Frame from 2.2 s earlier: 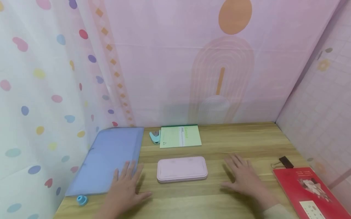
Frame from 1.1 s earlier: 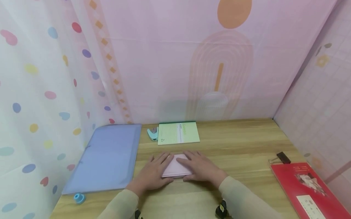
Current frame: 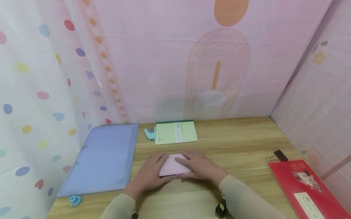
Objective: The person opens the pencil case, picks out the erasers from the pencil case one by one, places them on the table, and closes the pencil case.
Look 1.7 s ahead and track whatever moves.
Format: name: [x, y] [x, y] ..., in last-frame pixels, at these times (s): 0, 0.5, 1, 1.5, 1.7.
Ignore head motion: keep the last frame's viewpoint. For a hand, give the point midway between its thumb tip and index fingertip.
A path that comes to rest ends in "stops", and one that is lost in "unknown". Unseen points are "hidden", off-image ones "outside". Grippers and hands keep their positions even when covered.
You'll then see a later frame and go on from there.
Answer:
pink pencil case: [174, 165] [177, 165] [178, 164] [178, 161] [178, 159]
left hand: [163, 165] [151, 166] [150, 166] [154, 166] [154, 165]
right hand: [170, 166] [183, 170] [187, 159] [184, 144] [182, 141]

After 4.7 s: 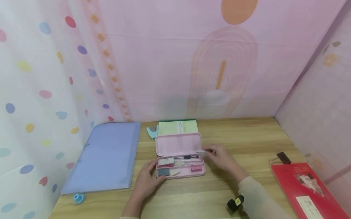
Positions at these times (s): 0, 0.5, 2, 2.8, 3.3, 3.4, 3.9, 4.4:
grayish-white rectangular eraser: [202, 153] [220, 144] stops
pink eraser: [196, 168] [196, 168] [196, 168] [195, 169] [202, 160] [204, 159] [223, 154] [222, 152]
right hand: [195, 151] [211, 142] [206, 143] [187, 169] [190, 164] [195, 160] [212, 153] [211, 152]

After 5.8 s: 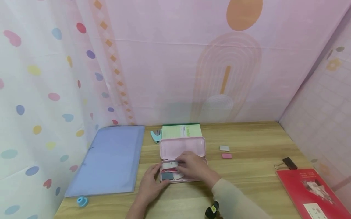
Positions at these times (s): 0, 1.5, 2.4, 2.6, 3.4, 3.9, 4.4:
large white eraser with a printed mark: [171, 165] [228, 156] [245, 158] stops
right hand: [168, 163] [223, 155] [240, 156] [241, 157] [233, 152] [186, 163] [176, 167]

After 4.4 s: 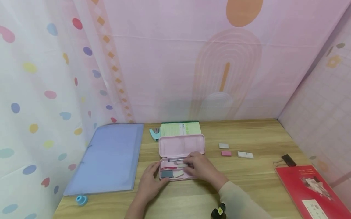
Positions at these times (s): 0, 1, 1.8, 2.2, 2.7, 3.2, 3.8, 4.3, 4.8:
small off-white eraser: [183, 165] [184, 165] [237, 162] [240, 163] stops
right hand: [175, 165] [176, 164] [226, 162] [229, 162] [229, 162] [210, 162] [172, 171] stops

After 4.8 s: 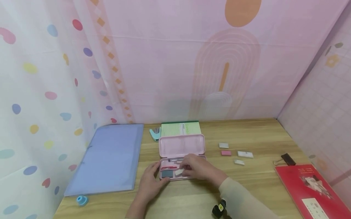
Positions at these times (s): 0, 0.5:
small white eraser: [179, 172] [207, 159]
right hand: [173, 171] [200, 159]

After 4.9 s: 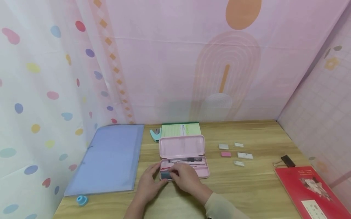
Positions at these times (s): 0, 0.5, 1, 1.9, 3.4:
dark blue-gray eraser: [166, 175] [218, 169] [238, 175] stops
right hand: [162, 172] [211, 167] [233, 172] [229, 174] [196, 146]

